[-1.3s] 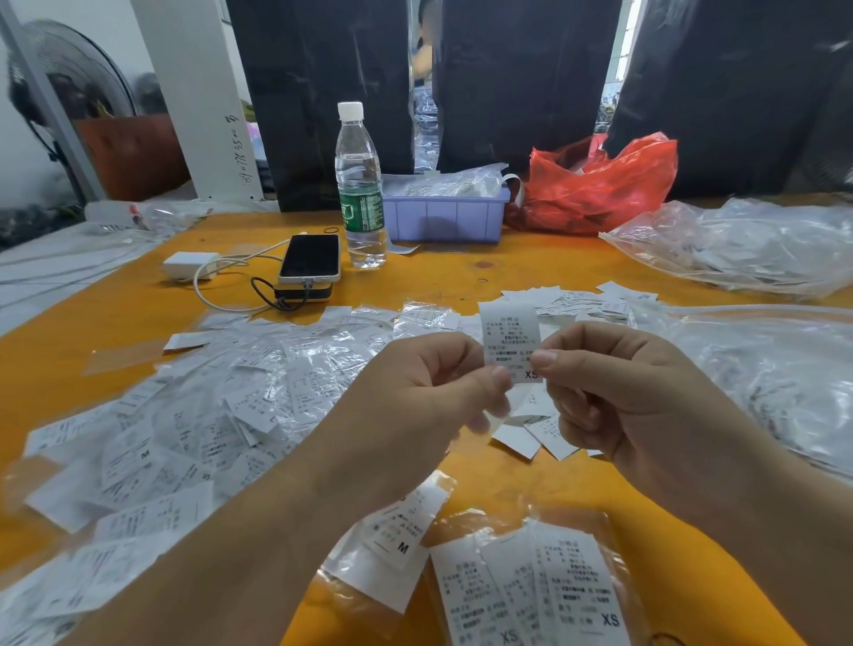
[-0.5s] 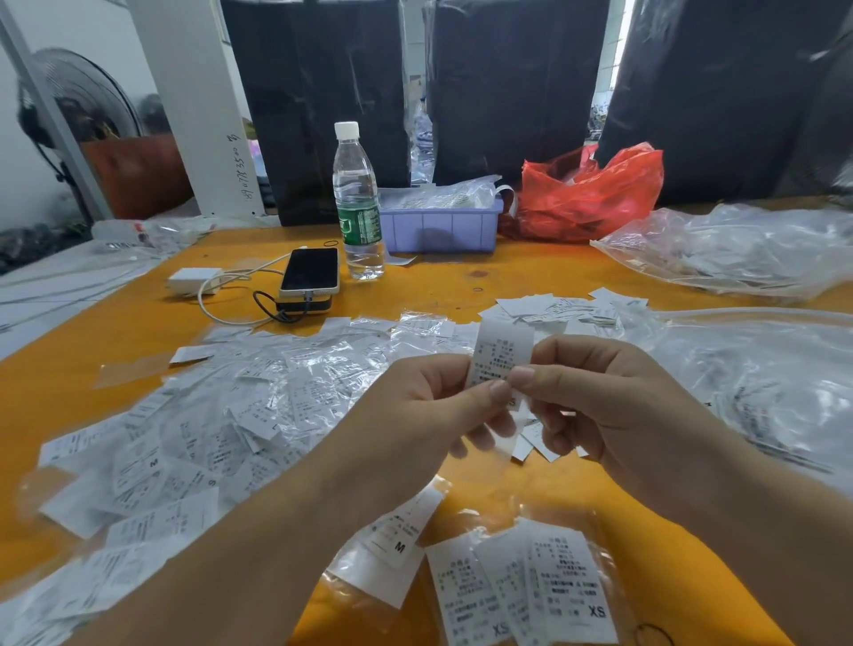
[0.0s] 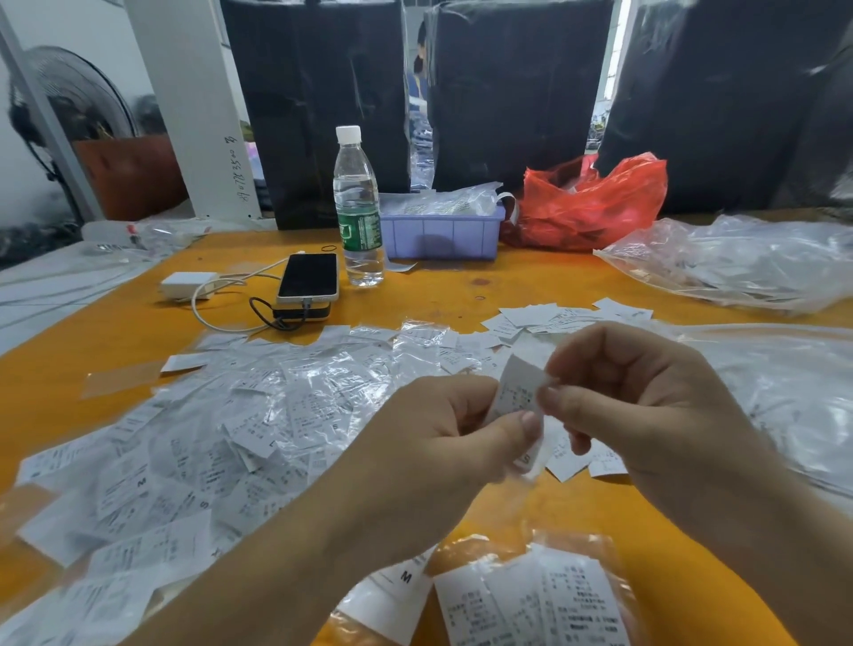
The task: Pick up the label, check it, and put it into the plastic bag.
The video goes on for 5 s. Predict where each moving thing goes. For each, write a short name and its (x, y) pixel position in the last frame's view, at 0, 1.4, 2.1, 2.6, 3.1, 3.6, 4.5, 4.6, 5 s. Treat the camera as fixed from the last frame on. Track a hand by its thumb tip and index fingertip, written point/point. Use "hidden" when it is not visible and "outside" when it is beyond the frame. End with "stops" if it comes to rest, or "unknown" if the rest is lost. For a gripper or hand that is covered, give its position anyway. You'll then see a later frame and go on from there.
white XS label: (517, 397) (442, 467) stops
small clear plastic bag: (520, 433) (430, 459) stops
white XS label: hidden (511, 423) (511, 423) (511, 423) (512, 413) (511, 431) (805, 432) (830, 444) (772, 439)
left hand: (539, 416)/(549, 444) (415, 383)/(422, 389) (486, 453)/(472, 394) (456, 415)/(461, 382) (514, 391)/(515, 408) (502, 424)/(500, 366) (772, 436)/(783, 440) (794, 447)/(806, 453) (743, 437)/(762, 443)
right hand: (530, 399)/(544, 385) (516, 420)/(505, 410) (523, 436)/(509, 395) (522, 431)/(509, 397) (519, 398)/(496, 407) (515, 403)/(505, 410) (782, 446)/(735, 426) (782, 446)/(751, 402) (798, 456)/(745, 406)

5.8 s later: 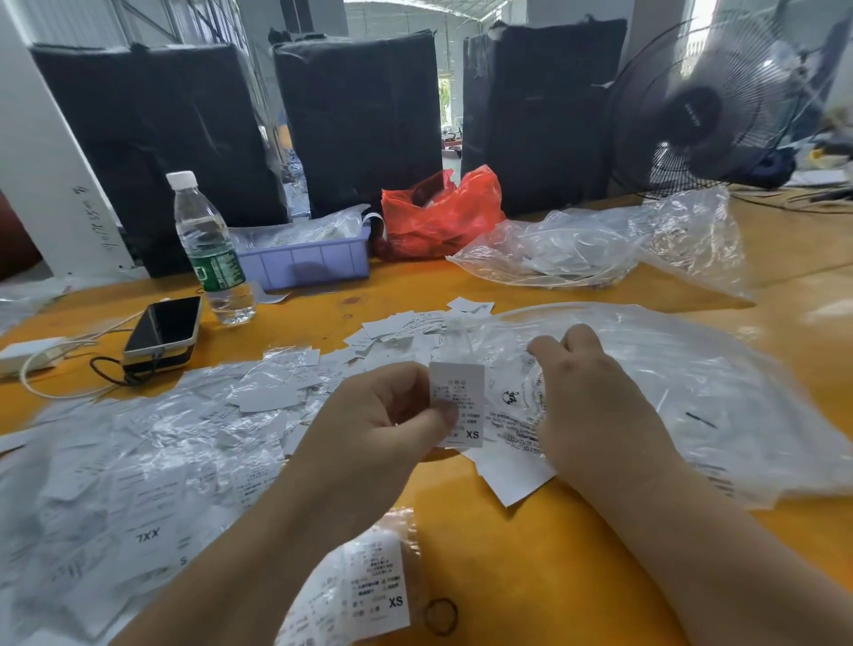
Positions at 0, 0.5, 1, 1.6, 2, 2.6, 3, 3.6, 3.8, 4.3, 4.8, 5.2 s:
white XS label: (457, 405) (424, 383) (282, 385) (288, 418) (287, 418) (287, 418) (274, 418) (272, 421) (272, 409) (284, 405) (244, 362) (259, 360)
small clear plastic bag: hidden (496, 359) (317, 382) (307, 386) (288, 411) (302, 384) (307, 400) (294, 414) (305, 406) (290, 415) (281, 419) (285, 420)
left hand: (454, 409)/(477, 406) (417, 383)/(439, 381) (277, 375)/(298, 357) (293, 396)/(300, 410) (306, 403)/(300, 423) (278, 386)/(288, 406) (304, 401)/(292, 422) (317, 422)/(307, 423) (305, 413)/(299, 416) (295, 393)/(293, 416) (250, 372)/(242, 342) (262, 373)/(261, 360)
right hand: (562, 397)/(527, 354) (510, 344)/(512, 315) (331, 379)/(338, 323) (333, 401)/(317, 353) (273, 433)/(272, 430) (354, 398)/(328, 402) (317, 380)/(312, 387) (276, 439)/(266, 414) (311, 403)/(314, 411) (287, 415)/(284, 430) (278, 421)/(292, 442) (277, 424)/(291, 448)

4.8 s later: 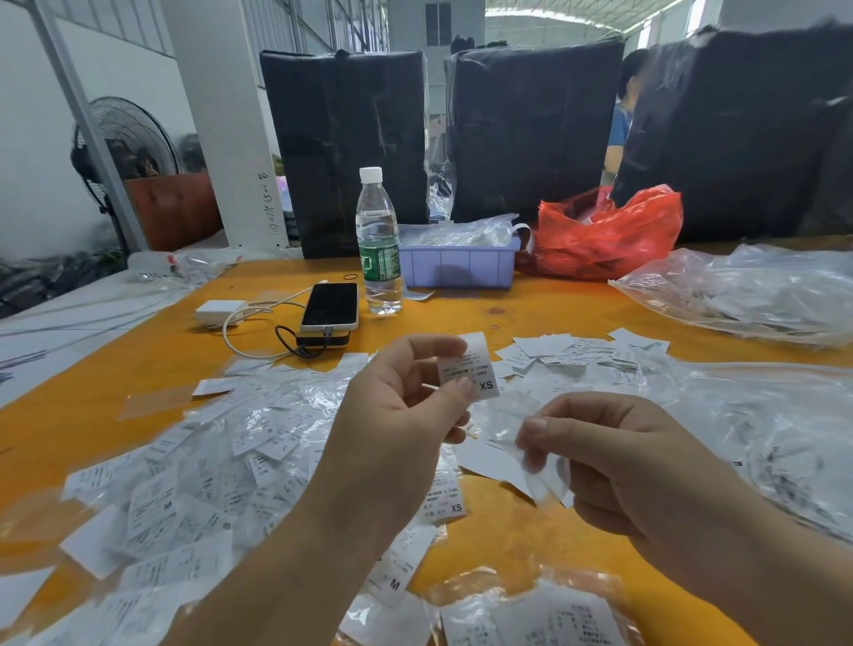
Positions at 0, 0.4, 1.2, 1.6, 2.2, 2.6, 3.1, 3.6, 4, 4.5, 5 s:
white XS label: (468, 368) (485, 368) (493, 384) (520, 408) (539, 395) (560, 374) (546, 390) (542, 395) (540, 403) (537, 409) (543, 403)
small clear plastic bag: (522, 442) (527, 444) (533, 447) (535, 484) (527, 456) (516, 440) (510, 444) (507, 444) (503, 442) (508, 447) (507, 451)
left hand: (471, 378)/(472, 346) (484, 383)/(489, 370) (511, 428)/(507, 416) (522, 449)/(518, 434) (501, 455)/(519, 451) (499, 431)/(508, 444) (499, 412)/(503, 428) (503, 406)/(504, 428) (487, 391)/(505, 421) (481, 376)/(511, 422) (504, 411)/(508, 420)
right hand: (530, 446)/(525, 468) (530, 449)/(521, 474) (508, 448)/(523, 476) (516, 450)/(494, 435) (525, 422)/(522, 441) (546, 397)/(544, 413) (539, 413)/(544, 436) (530, 424)/(540, 455) (535, 437)/(540, 462) (531, 442)/(526, 462) (533, 425)/(526, 448)

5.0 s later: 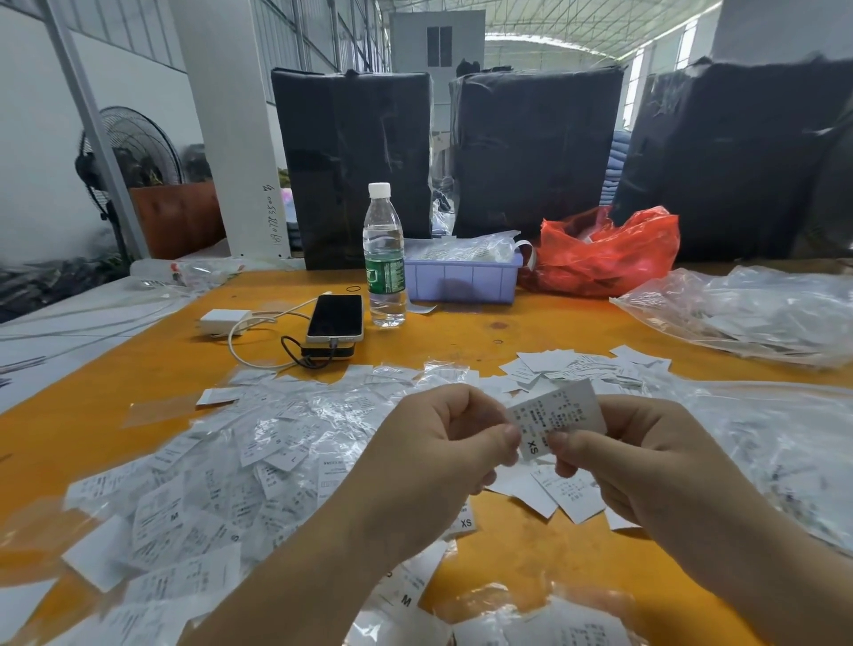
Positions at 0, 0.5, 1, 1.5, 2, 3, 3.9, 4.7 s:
white XS label: (556, 418) (559, 428) (564, 423) (557, 423) (563, 424) (561, 435) (563, 420) (529, 452)
small clear plastic bag: (520, 466) (534, 473) (536, 475) (535, 487) (524, 486) (519, 484) (523, 480) (521, 471)
left hand: (517, 426)/(520, 435) (535, 428)/(531, 434) (553, 465)/(539, 453) (562, 490)/(548, 451) (546, 459)/(534, 419) (537, 435)/(530, 416) (541, 437)/(538, 442) (533, 429)/(530, 437)
right hand: (546, 440)/(541, 463) (545, 445)/(545, 473) (547, 436)/(537, 451) (542, 453)/(529, 449) (540, 448)/(527, 444) (544, 463)/(533, 458) (552, 478)/(525, 437) (553, 467)/(541, 469)

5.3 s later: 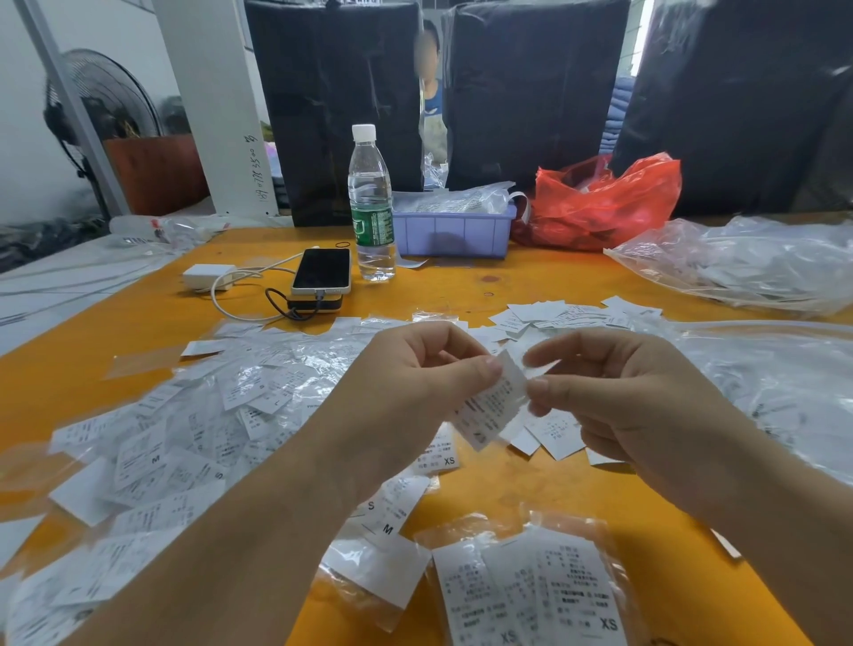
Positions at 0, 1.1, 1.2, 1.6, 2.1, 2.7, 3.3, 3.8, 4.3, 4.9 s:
white XS label: (488, 400) (561, 567) (561, 567) (561, 567) (568, 568) stops
small clear plastic bag: (485, 406) (564, 572) (564, 572) (564, 572) (569, 571) (572, 564) stops
white L label: hidden hidden hidden hidden hidden hidden hidden hidden (497, 375) (502, 350)
left hand: (500, 357)/(499, 378) (528, 467)/(518, 432) (527, 443)/(516, 401) (527, 425)/(512, 418) (516, 421)/(510, 419) (509, 375)/(535, 403) (416, 364)/(415, 311) (497, 418)/(503, 399) (495, 363)/(502, 384) (526, 382)/(540, 389)
right hand: (524, 399)/(518, 378) (526, 433)/(529, 421) (511, 439)/(512, 415) (564, 429)/(521, 412) (526, 571)/(517, 505) (521, 426)/(544, 433) (515, 423)/(517, 395) (518, 410)/(510, 424) (529, 362)/(524, 378) (584, 300)/(485, 345)

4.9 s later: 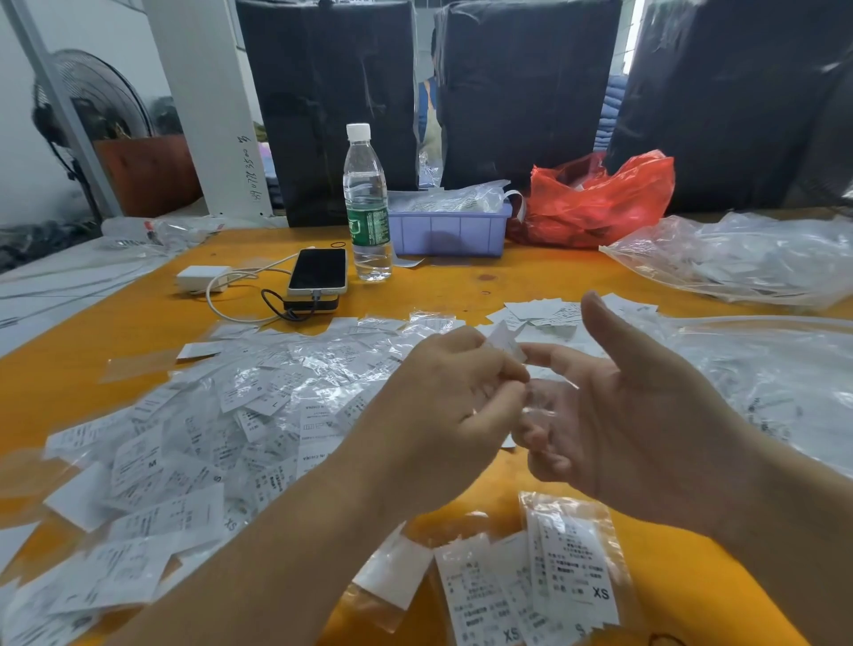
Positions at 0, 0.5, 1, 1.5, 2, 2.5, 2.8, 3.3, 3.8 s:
white L label: (501, 349) (461, 372) (465, 370) (470, 347) (495, 363) (498, 370) (495, 371) (502, 393) (499, 393)
small clear plastic bag: hidden (522, 367) (525, 364) (567, 334) (564, 339) (561, 339) (567, 338) (542, 364) (530, 376)
left hand: (525, 381)/(539, 388) (507, 363)/(514, 373) (519, 368)/(520, 374) (495, 352)/(494, 315) (498, 352)/(508, 334) (496, 349)/(508, 348) (491, 347)/(503, 352) (488, 374)/(507, 385) (487, 372)/(505, 382)
right hand: (583, 298)/(484, 344) (523, 398)/(513, 397) (525, 396)/(507, 399) (552, 360)/(543, 360) (551, 363)/(541, 365) (544, 365)/(539, 370) (545, 362)/(547, 368) (541, 370)/(540, 378) (534, 383)/(538, 390)

